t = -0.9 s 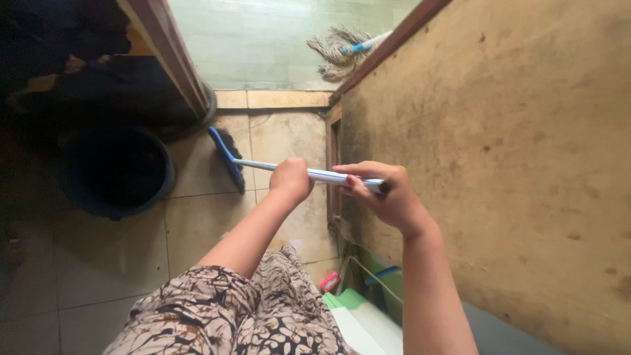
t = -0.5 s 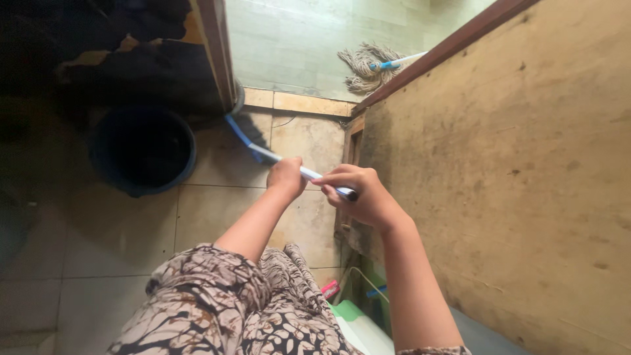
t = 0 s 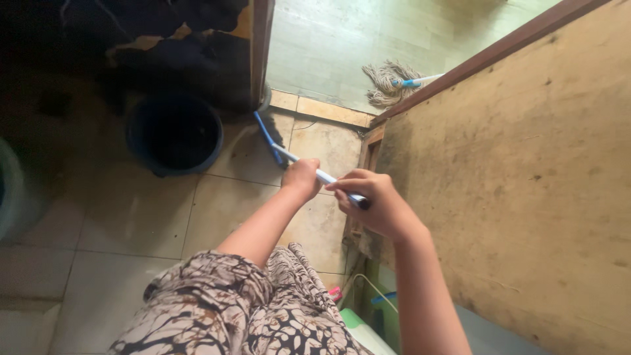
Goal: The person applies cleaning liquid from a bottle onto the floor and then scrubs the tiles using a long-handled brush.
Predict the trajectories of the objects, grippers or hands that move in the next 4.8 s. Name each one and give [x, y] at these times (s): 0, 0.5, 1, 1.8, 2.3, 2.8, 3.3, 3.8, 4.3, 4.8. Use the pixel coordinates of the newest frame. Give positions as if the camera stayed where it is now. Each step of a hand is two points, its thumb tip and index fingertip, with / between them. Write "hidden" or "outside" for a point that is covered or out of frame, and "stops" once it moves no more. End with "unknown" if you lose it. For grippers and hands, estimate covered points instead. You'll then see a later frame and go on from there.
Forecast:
long-handled blue floor brush: [292, 157] [277, 216] [233, 272] [49, 307] outside outside outside outside outside outside
left hand: [316, 175]/[316, 174] [314, 224]/[312, 220] [285, 265]/[280, 259] [152, 285]/[150, 278] [82, 292]/[81, 285] [82, 297]/[86, 291] [43, 299]/[43, 292] [7, 302]/[12, 302] [14, 281]/[17, 277] [42, 255]/[47, 254]
right hand: [336, 197]/[329, 187] [338, 271]/[336, 262] [322, 301]/[316, 301] outside outside outside outside outside outside outside

